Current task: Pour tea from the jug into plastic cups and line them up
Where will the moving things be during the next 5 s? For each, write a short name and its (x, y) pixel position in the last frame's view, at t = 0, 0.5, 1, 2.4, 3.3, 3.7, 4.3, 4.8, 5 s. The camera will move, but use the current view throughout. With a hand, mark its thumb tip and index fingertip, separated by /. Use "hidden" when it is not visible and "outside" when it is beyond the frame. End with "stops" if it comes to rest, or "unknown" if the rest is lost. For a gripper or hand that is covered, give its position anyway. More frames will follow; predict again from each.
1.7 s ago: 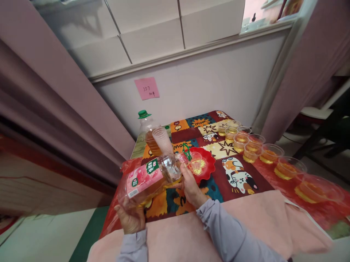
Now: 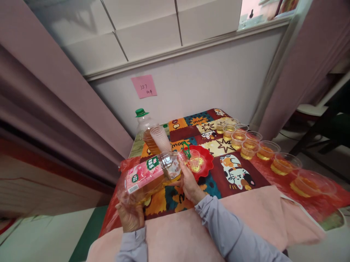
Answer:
left hand: (115, 205)/(126, 191) (115, 204)/(126, 190) (116, 204)/(126, 190) (116, 205)/(127, 190) (116, 204)/(128, 191) (117, 204)/(128, 188) (116, 204)/(127, 190) (119, 204)/(130, 180) (124, 197)/(134, 180)
right hand: (180, 160)/(172, 161) (180, 160)/(172, 161) (180, 160)/(172, 162) (181, 160)/(172, 161) (181, 160)/(173, 160) (181, 160)/(173, 161) (180, 160)/(173, 161) (172, 170)/(174, 157) (163, 181)/(173, 155)

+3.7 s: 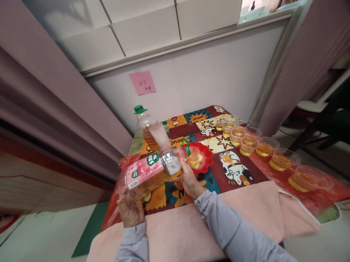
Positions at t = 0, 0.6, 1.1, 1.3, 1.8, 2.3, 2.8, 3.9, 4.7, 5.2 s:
open tea jug with pink label: (151, 174) (152, 174) (153, 173) (156, 172) (150, 172) (150, 169) (149, 166) (147, 167) stops
clear plastic cup: (194, 157) (194, 157) (194, 157) (194, 157) (194, 157) (194, 157) (193, 157) (258, 154) hidden hidden
left hand: (117, 200)/(128, 184) (116, 200)/(127, 186) (119, 200)/(130, 177) (123, 193)/(133, 176) (156, 194)/(134, 179) (151, 189)/(132, 179) (151, 188)/(131, 177) (152, 186)/(131, 176) (150, 189)/(130, 179) (148, 189)/(130, 182)
right hand: (180, 156)/(172, 157) (180, 157)/(172, 158) (171, 166)/(173, 154) (162, 177)/(172, 152) (141, 182)/(159, 156) (183, 152)/(187, 140) (189, 160)/(191, 148) (253, 154)/(259, 142) (223, 144)/(222, 137) (160, 136)/(157, 135)

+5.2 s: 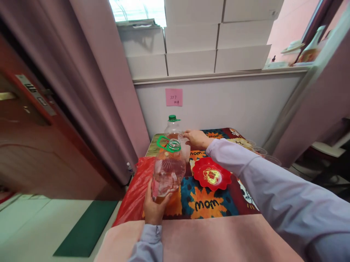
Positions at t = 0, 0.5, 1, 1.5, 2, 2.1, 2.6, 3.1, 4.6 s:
open tea jug with pink label: (168, 170) (171, 170) (174, 172) (178, 173) (183, 172) (184, 172) (184, 172) (181, 172) (177, 174)
clear plastic cup: (184, 140) (185, 141) (211, 166) (214, 170) stops
left hand: (167, 191)/(151, 179) (170, 192)/(153, 180) (173, 192)/(154, 178) (176, 191)/(157, 176) (178, 196)/(159, 178) (174, 195)/(155, 177) (163, 181)/(164, 176) (160, 182)/(161, 174) (157, 181)/(155, 175)
right hand: (187, 143)/(184, 141) (185, 137)/(187, 137) (213, 168)/(214, 169) (216, 169)/(219, 159) (193, 179)/(195, 158) (194, 181)/(196, 159) (197, 177)/(200, 158) (199, 174)/(202, 156) (198, 172)/(196, 163)

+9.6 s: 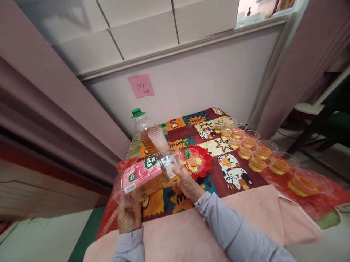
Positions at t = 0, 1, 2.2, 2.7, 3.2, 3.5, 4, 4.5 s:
open tea jug with pink label: (150, 175) (149, 175) (155, 173) (146, 174) (150, 170) (146, 170) (147, 168) (146, 167)
clear plastic cup: (193, 160) (193, 160) (193, 160) (193, 160) (193, 160) (192, 161) (229, 162) (279, 170)
left hand: (125, 191)/(125, 185) (124, 192)/(126, 185) (120, 198)/(139, 178) (154, 194)/(130, 184) (151, 191)/(129, 182) (149, 190)/(128, 183) (150, 189)/(128, 181) (150, 188)/(128, 180)
right hand: (172, 167)/(170, 158) (172, 166)/(171, 157) (157, 179)/(169, 154) (134, 186)/(152, 153) (190, 157)/(194, 147) (188, 160)/(192, 150) (225, 162)/(231, 141) (272, 172)/(282, 156)

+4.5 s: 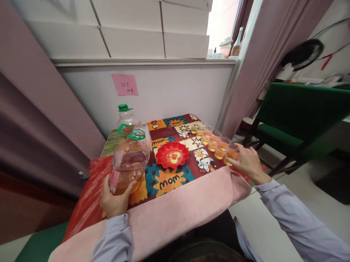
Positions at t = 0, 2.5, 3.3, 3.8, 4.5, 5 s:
open tea jug with pink label: (130, 161) (130, 163) (131, 162) (131, 163) (135, 164) (142, 163)
clear plastic cup: hidden (141, 134) (172, 151) stops
left hand: (134, 179)/(108, 174) (131, 183)/(107, 180) (132, 182)/(108, 177) (133, 182)/(108, 177) (136, 182)/(110, 176) (107, 182)/(110, 179)
right hand: (227, 157)/(233, 146) (143, 135)/(143, 137) (173, 152)/(175, 154) (174, 155)/(176, 142) (155, 156)/(163, 141) (150, 164)/(154, 148)

